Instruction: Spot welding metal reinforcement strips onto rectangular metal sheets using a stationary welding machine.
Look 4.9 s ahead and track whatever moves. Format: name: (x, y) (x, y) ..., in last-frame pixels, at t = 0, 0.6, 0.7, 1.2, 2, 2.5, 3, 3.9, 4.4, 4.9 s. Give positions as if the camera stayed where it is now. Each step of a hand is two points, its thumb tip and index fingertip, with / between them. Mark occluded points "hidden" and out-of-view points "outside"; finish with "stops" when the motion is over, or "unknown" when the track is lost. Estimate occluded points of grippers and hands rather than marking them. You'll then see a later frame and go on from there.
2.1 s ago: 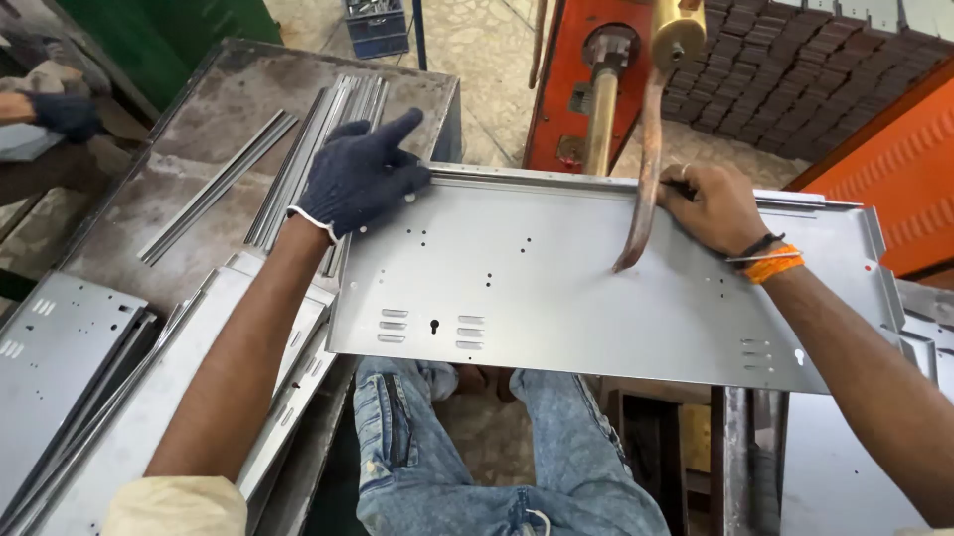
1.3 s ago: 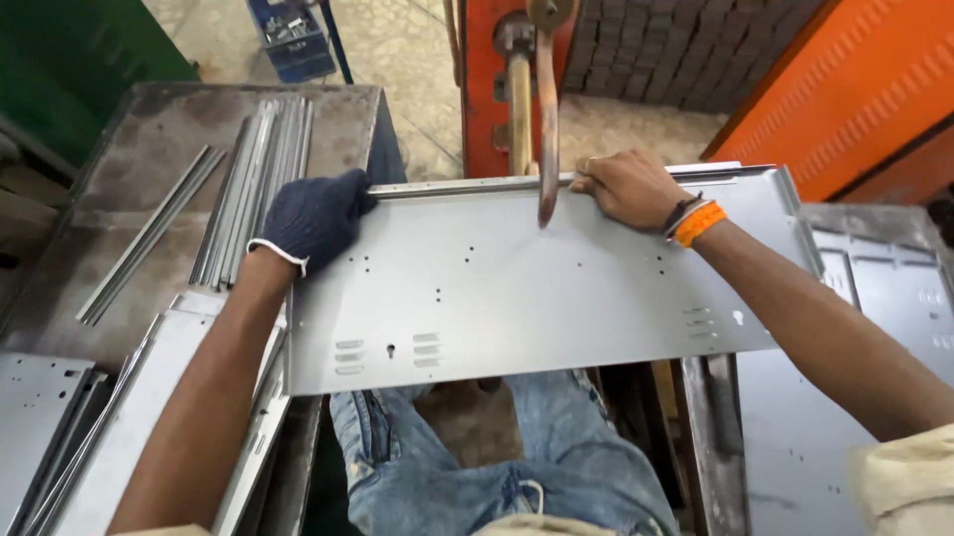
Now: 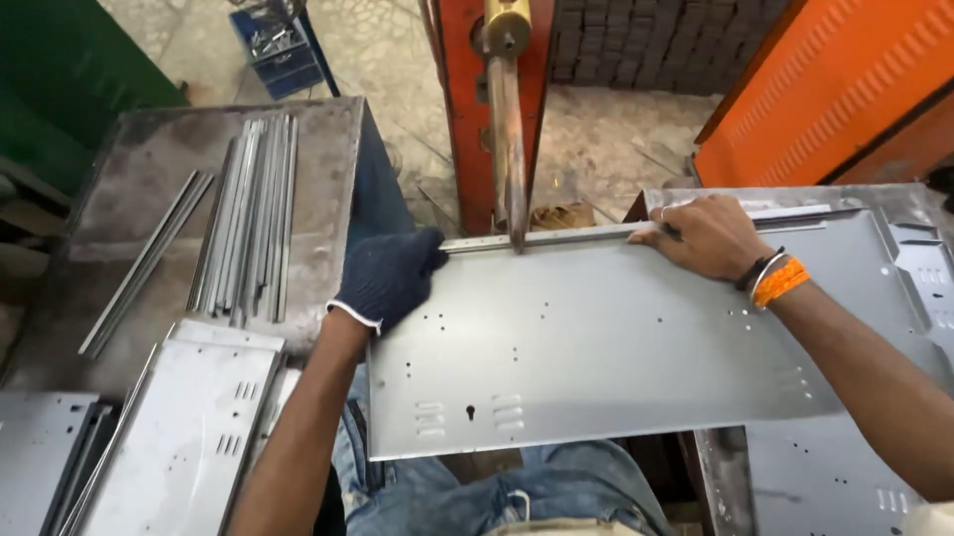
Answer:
grey vented metal sheet: (634, 331) (715, 317) (721, 318) (655, 326) (403, 386) (421, 380) (326, 401) (396, 432) (468, 461) (411, 467)
long metal spacer bar: (626, 228) (679, 199) (684, 201) (634, 198) (408, 236) (421, 248) (332, 250) (363, 296) (480, 336) (579, 318)
thin metal reinforcement strip: (626, 238) (679, 210) (684, 212) (634, 208) (408, 244) (420, 257) (331, 259) (362, 305) hidden hidden
left hand: (438, 250)/(432, 246) (460, 189)/(471, 161) (465, 191)/(477, 162) (470, 230)/(452, 211) (468, 244)/(462, 215) (476, 244)/(463, 240) (402, 252)/(377, 249) (427, 297)/(397, 303) (483, 362)/(474, 335) (463, 353)/(464, 341)
right hand: (637, 240)/(657, 225) (689, 210)/(735, 213) (697, 211)/(742, 214) (642, 212)/(665, 197) (539, 226)/(563, 230) (544, 234)/(545, 224) (546, 230)/(537, 217) (564, 256)/(549, 235) (566, 341)/(565, 311) (587, 328)/(592, 317)

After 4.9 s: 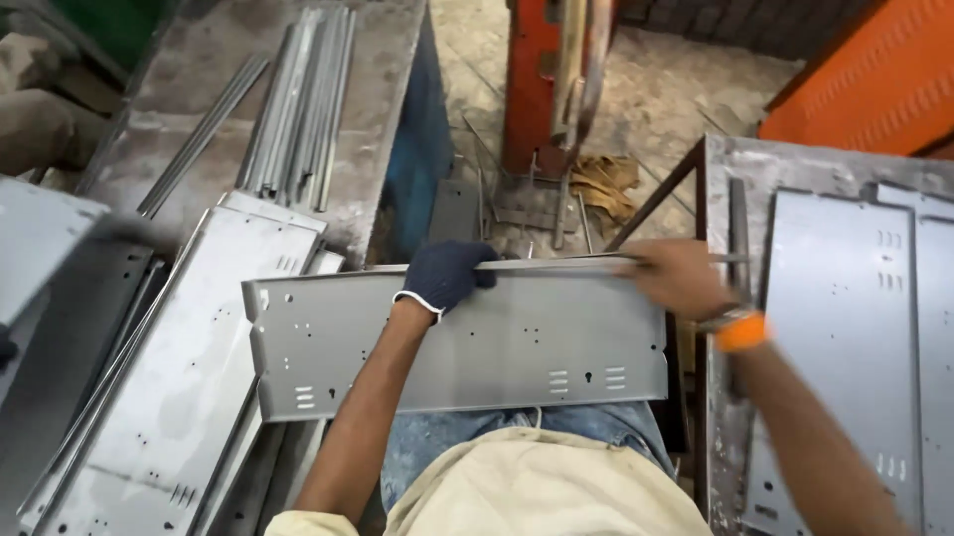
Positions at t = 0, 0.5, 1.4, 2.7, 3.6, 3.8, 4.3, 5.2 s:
grey vented metal sheet: (459, 339) (207, 358) (133, 339) stops
grey vented metal sheet: (838, 357) (838, 357) (838, 357) (789, 318) (656, 220) (660, 221) (592, 198) (526, 181)
long metal spacer bar: (611, 262) (532, 281) (758, 371) (884, 330) (780, 163) (785, 157) (696, 121) (580, 129)
left hand: (488, 281)/(491, 269) (147, 287)/(143, 284) (667, 323)/(671, 307) (727, 309)/(728, 300) (583, 235)/(590, 199) (586, 231)/(594, 192) (500, 225)/(507, 188) (405, 162)/(412, 57)
right hand: (619, 272)/(625, 263) (594, 328)/(600, 327) (727, 354)/(726, 366) (876, 340)/(856, 335) (726, 220)/(714, 217) (728, 217)/(718, 213) (663, 189)/(655, 180) (581, 139)/(596, 127)

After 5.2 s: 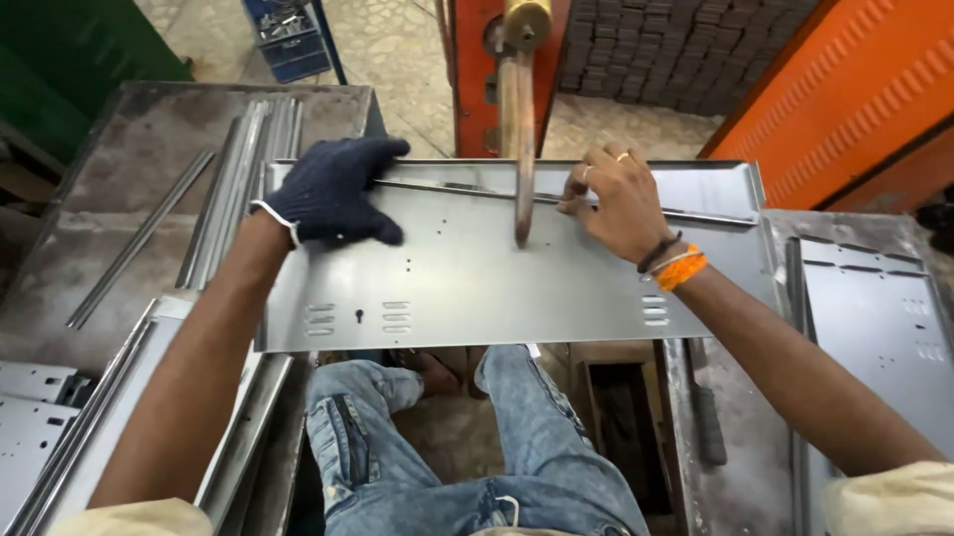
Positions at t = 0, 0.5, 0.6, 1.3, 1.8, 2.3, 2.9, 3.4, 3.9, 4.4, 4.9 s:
grey vented metal sheet: (514, 253) (534, 259) (537, 256) (549, 252) (549, 248) (545, 260) (523, 254) (525, 257) (535, 250) stops
long metal spacer bar: (559, 199) (557, 170) (578, 171) (589, 185) (592, 182) (591, 180) (552, 162) (555, 155) (541, 155) (532, 159) (528, 160)
thin metal reinforcement strip: hidden hidden hidden hidden hidden (300, 196) (322, 241) (555, 164) (542, 164) (534, 167) (530, 170)
left hand: (398, 237)/(402, 143) (346, 143)/(353, 126) (292, 115)/(292, 98) (278, 269)/(267, 267) (297, 273)/(291, 272) (288, 256)/(293, 262) (84, 305)/(112, 286) (377, 164)/(376, 160) (331, 172)/(333, 161) (340, 169)/(338, 160) (328, 154)/(335, 141)
right hand: (561, 207)/(573, 196) (568, 168)/(571, 168) (584, 172)/(585, 177) (598, 197)/(606, 187) (602, 195)/(611, 184) (595, 187)/(603, 176) (559, 162)/(560, 154) (556, 159)/(551, 158) (560, 164)/(555, 153) (566, 166)/(557, 163) (568, 168)/(576, 172)

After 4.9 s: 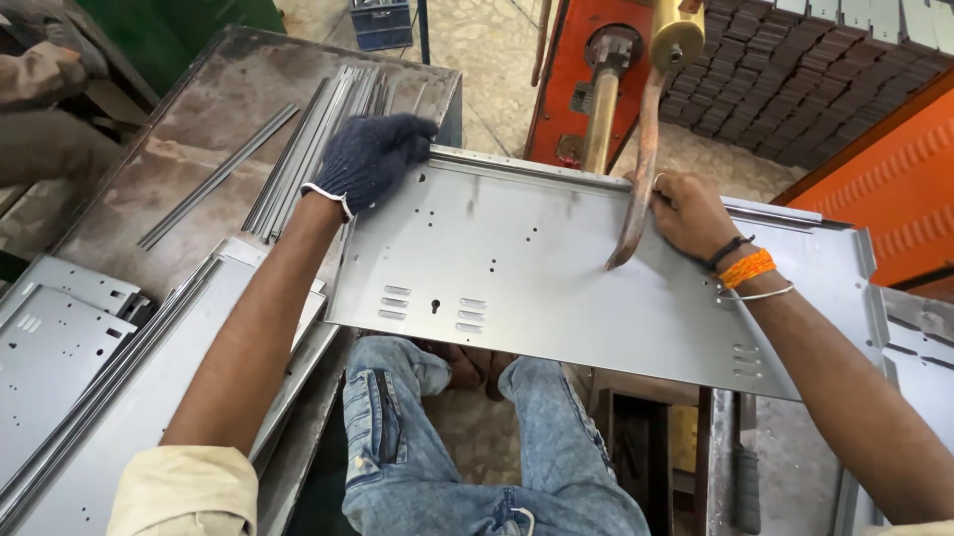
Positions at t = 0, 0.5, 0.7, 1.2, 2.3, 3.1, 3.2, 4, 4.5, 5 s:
grey vented metal sheet: (601, 275) (603, 276) (597, 279) (617, 331) (725, 374) (802, 384) (809, 392) (549, 342) (524, 352) (482, 330)
long metal spacer bar: (619, 182) (621, 183) (618, 187) (635, 228) (729, 265) (791, 270) (808, 278) (583, 242) (539, 243) (494, 222)
thin metal reinforcement strip: (619, 192) (621, 192) (617, 195) (633, 236) (727, 273) (787, 281) (805, 288) (581, 249) (536, 251) (491, 231)
left hand: (423, 140)/(431, 129) (430, 153)/(431, 153) (437, 163)/(422, 152) (447, 201)/(435, 183) (531, 236)/(525, 222) (595, 201)/(600, 168) (595, 206)/(605, 179) (435, 229)/(430, 193) (581, 256)/(569, 247) (552, 243)/(512, 234)
right hand: (654, 197)/(660, 201) (644, 191)/(657, 194) (639, 198)/(655, 189) (650, 238)/(663, 240) (723, 277)/(762, 283) (789, 287)/(841, 300) (795, 301)/(831, 297) (672, 264)/(685, 264) (655, 261)/(675, 267) (642, 256)/(644, 243)

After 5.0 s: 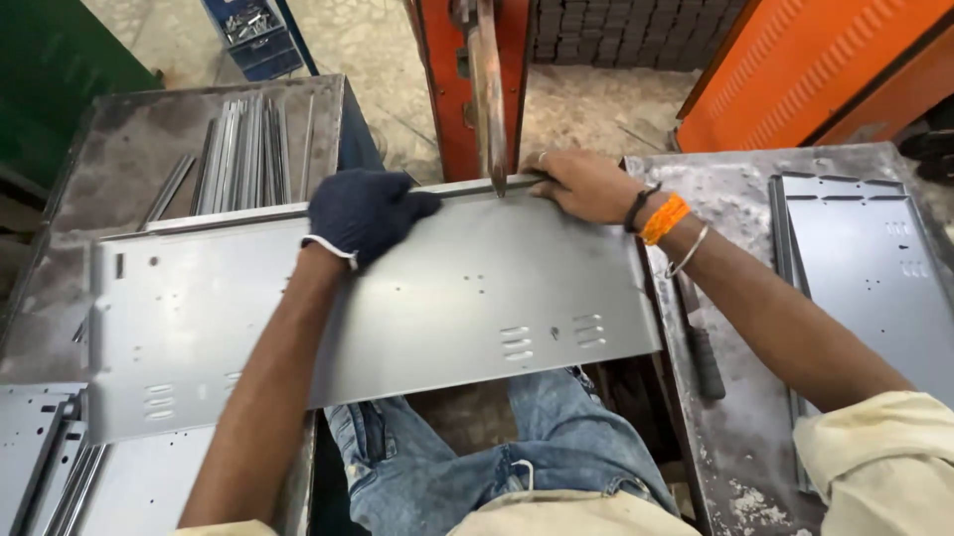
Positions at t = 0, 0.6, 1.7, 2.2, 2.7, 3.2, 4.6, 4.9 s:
grey vented metal sheet: (380, 305) (337, 349) (441, 384) (374, 399) (157, 510) (152, 429) stops
grey vented metal sheet: (872, 313) (872, 313) (872, 313) (872, 313) (872, 313) (872, 313) (905, 297) (856, 299)
long metal spacer bar: (380, 203) (336, 241) (492, 301) (628, 293) (480, 339) (591, 351) (824, 326) (802, 296)
thin metal reinforcement strip: (380, 211) (336, 250) hidden hidden hidden hidden hidden hidden
left hand: (439, 204)/(402, 208) (380, 235)/(342, 244) (477, 332)/(460, 310) (351, 329)/(354, 324) (61, 438)/(64, 418) (583, 348)/(588, 341) (756, 367)/(745, 345) (726, 331)/(722, 303)
right hand: (531, 190)/(532, 178) (535, 197)/(522, 186) (523, 303)/(526, 279) (675, 312)/(686, 309) (528, 366)/(533, 364) (598, 383)/(600, 372) (795, 317)/(815, 318) (768, 273)/(757, 284)

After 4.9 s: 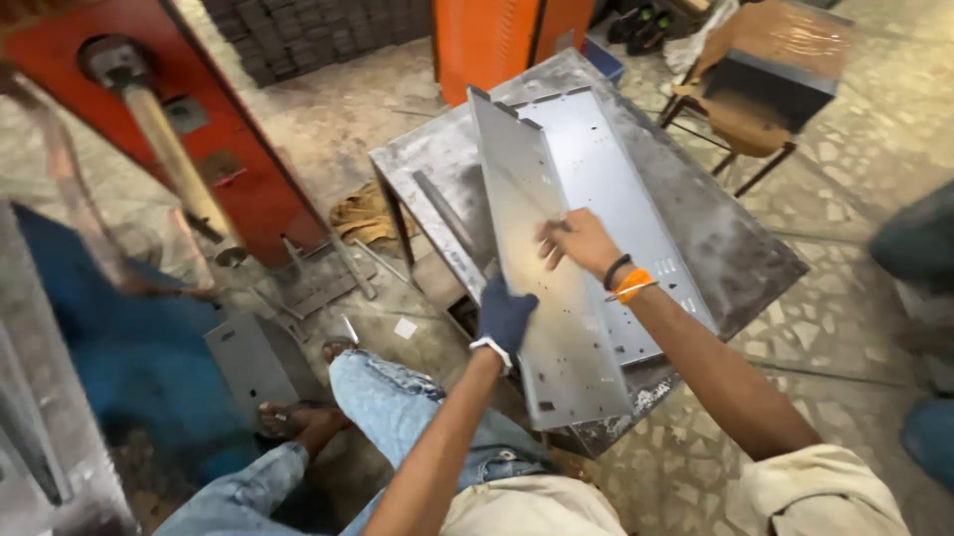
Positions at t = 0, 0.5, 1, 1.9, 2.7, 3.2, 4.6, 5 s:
grey vented metal sheet: (544, 268) (303, 291) outside (71, 395) (149, 341) (132, 347) (157, 362) (174, 362)
long metal spacer bar: (574, 235) (464, 174) (393, 194) (177, 225) (231, 207) (227, 211) (206, 217) (208, 216)
thin metal reinforcement strip: hidden hidden hidden hidden hidden hidden outside (130, 333)
left hand: (534, 296)/(523, 270) (334, 332)/(318, 296) (167, 433)/(160, 395) outside (40, 448)/(35, 452) (90, 436)/(76, 448) outside outside
right hand: (540, 228)/(539, 241) (463, 225)/(450, 214) (417, 225)/(431, 216) (199, 212)/(204, 203) (231, 215)/(242, 203) (229, 217)/(236, 202) (204, 215)/(211, 205) (207, 220)/(217, 209)

